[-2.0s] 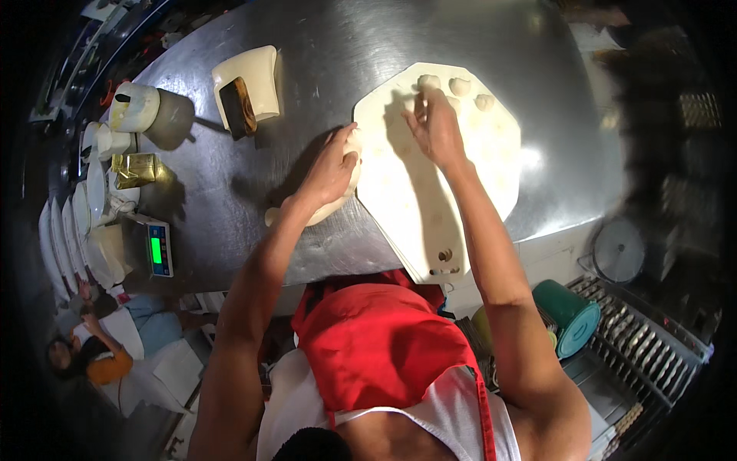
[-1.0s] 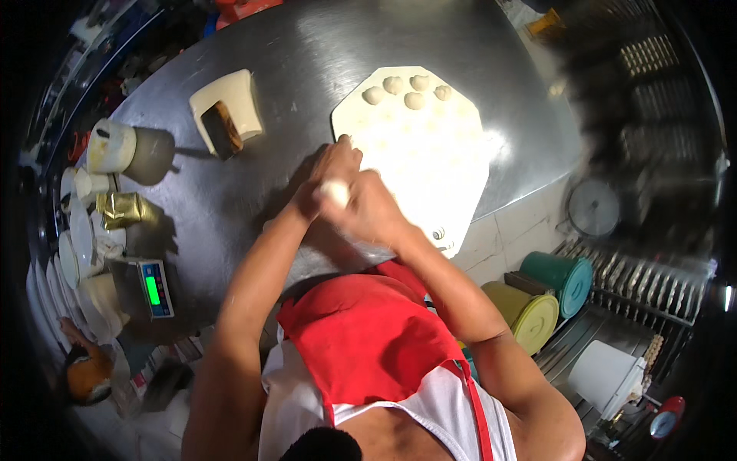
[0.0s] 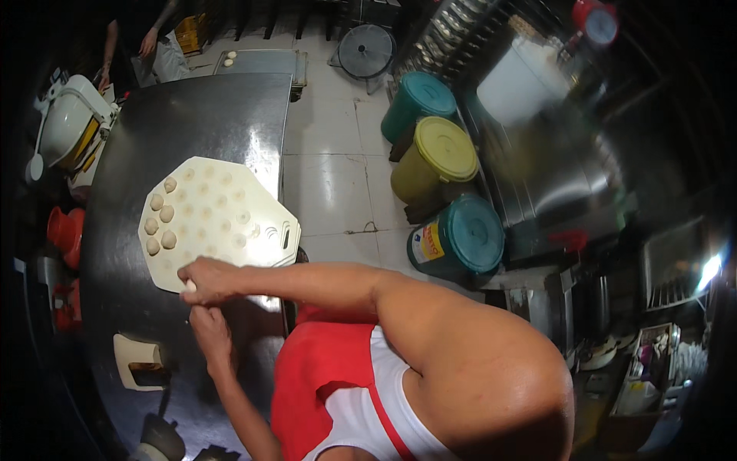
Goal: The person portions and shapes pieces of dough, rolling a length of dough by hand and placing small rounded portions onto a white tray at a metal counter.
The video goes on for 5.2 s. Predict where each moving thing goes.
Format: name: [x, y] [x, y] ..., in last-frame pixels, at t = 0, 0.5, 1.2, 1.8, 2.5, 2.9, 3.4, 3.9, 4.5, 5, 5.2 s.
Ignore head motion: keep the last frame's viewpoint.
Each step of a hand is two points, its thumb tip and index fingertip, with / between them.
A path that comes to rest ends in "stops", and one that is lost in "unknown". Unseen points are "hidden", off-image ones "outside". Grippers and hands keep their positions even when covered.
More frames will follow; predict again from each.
long dough rope: [205, 318] [224, 333] [197, 304] [200, 285] [193, 288] [225, 308] [208, 303] [189, 296] [246, 354] [240, 347] [234, 356]
small dough ball: [189, 285] [186, 260] [164, 235] stops
small dough ball: hidden hidden hidden [178, 237] [167, 214] stops
small dough ball: hidden hidden hidden hidden hidden [172, 284] [164, 195] [160, 203] stops
small dough ball: hidden hidden hidden hidden hidden hidden hidden hidden [174, 378] [145, 268] [148, 298]
left hand: [210, 303]/[208, 301] [199, 299]/[192, 296] [205, 306]/[206, 304] [200, 277]/[192, 279] [202, 292]/[205, 294] [204, 270]/[198, 272] [201, 296]/[191, 290] [203, 294]/[203, 297] [210, 328]/[207, 330] [235, 350]/[217, 347] [226, 353]/[210, 351]
right hand: [189, 298]/[195, 286] [199, 263]/[190, 249] [184, 296]/[183, 289] [182, 251]/[180, 246] [182, 279]/[178, 270] [181, 285]/[181, 279] [173, 204]/[172, 196] [175, 293]/[165, 284] [191, 351]/[191, 343] [165, 284]/[161, 272] [191, 346]/[190, 337]

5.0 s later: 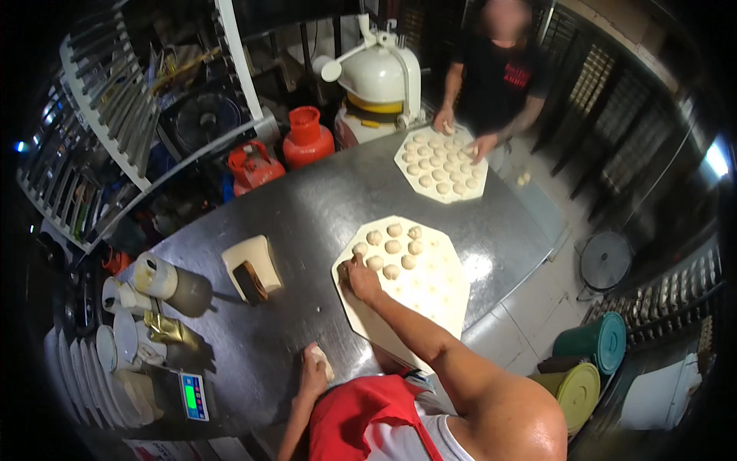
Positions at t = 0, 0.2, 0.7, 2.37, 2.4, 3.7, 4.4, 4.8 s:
long dough rope: [324, 364] [314, 364] [331, 370] [288, 392] [285, 393] [300, 384] [311, 378] [317, 374]
small dough ball: [348, 269] [339, 282] stops
small dough ball: hidden hidden hidden hidden hidden hidden [310, 353] [354, 302]
left hand: [318, 362]/[312, 344] [313, 357]/[305, 341] [317, 349]/[321, 337] [288, 372]/[293, 377] [286, 372]/[292, 377] [301, 388]/[307, 386] [324, 370]/[322, 369] [317, 365]/[312, 350]
right hand: [338, 277]/[344, 268] [302, 327]/[306, 318] [333, 350]/[328, 369] outside/[103, 382] outside/[97, 394] [291, 389]/[296, 377] [305, 353]/[314, 354] [350, 306]/[349, 296]

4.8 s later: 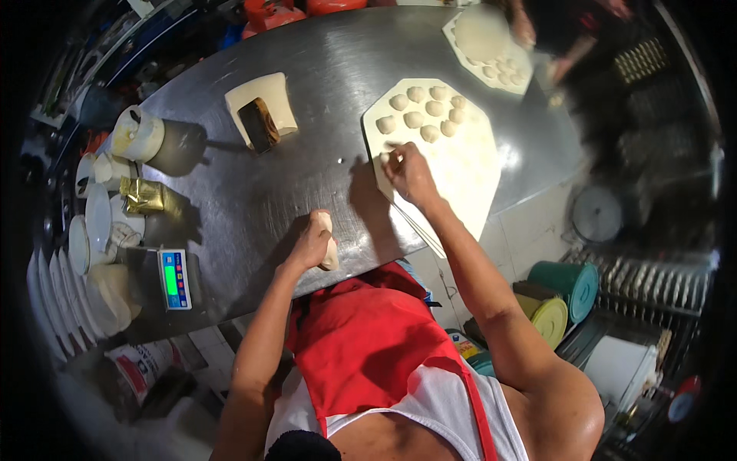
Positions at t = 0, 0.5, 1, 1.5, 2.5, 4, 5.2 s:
long dough rope: [327, 242] [339, 245] [345, 238] [351, 233] hidden [312, 220] hidden
wooden-handled dough scraper: [258, 124] [258, 124] [258, 124] [258, 124] [258, 124] [258, 124] [244, 97]
small dough ball: hidden hidden [354, 188] [410, 147] stops
small dough ball: hidden hidden hidden hidden [371, 208] [436, 156] [436, 156]
left hand: [330, 230]/[324, 212] [341, 225]/[333, 215] [348, 215]/[345, 213] [350, 228]/[344, 204] [370, 216]/[363, 209] [314, 226]/[308, 223] [248, 105]/[240, 95]
right hand: [385, 164]/[385, 153] [336, 213]/[334, 199] [335, 194]/[344, 193] [409, 153]/[413, 145] [360, 216]/[364, 204] [367, 195]/[368, 185] [254, 102]/[246, 68]

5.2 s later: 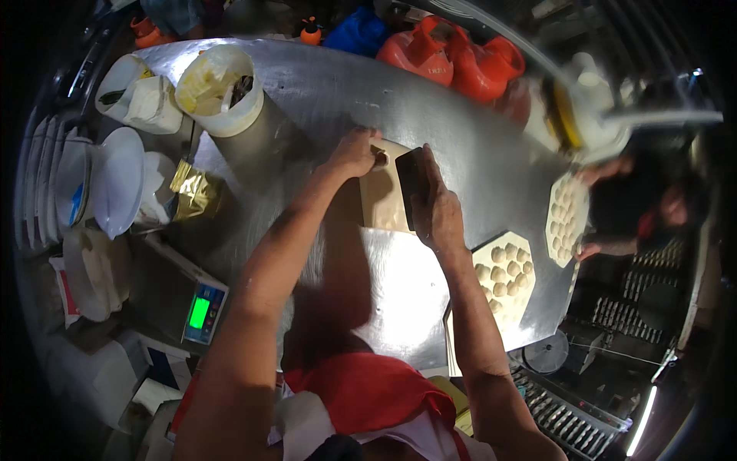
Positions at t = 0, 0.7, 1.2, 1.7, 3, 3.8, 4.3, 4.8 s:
wooden-handled dough scraper: [413, 184] [391, 245] [418, 196] [415, 203] stops
thick dough strip: hidden [355, 207] [321, 243] [329, 229] [367, 306] [353, 377] [345, 349] [340, 327]
small dough ball: hidden hidden hidden hidden hidden [396, 369] [434, 367] [448, 349]
left hand: [382, 160]/[374, 133] [332, 196]/[332, 180] [319, 255]/[313, 229] [332, 240]/[324, 228] [370, 278]/[358, 250] [386, 378]/[387, 360] [412, 363]/[403, 351] [378, 296]/[372, 297]
right hand: [414, 192]/[431, 147] [398, 266]/[400, 231] [375, 215]/[379, 171] [341, 243]/[342, 225] [381, 291]/[406, 265] [392, 379]/[394, 365] [430, 368]/[433, 365] [450, 352]/[453, 345]

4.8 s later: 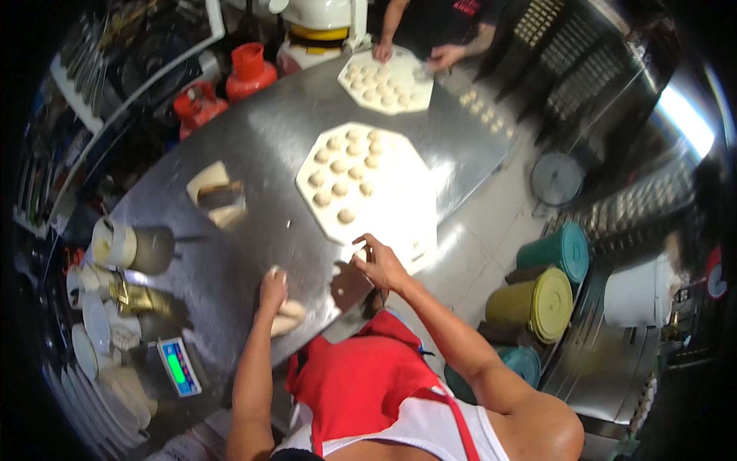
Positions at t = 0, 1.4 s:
small dough ball: [359, 256] [350, 214]
left hand: [288, 271]/[290, 276] [272, 270]/[278, 275]
right hand: [359, 256]/[364, 249] [352, 222]/[353, 211]

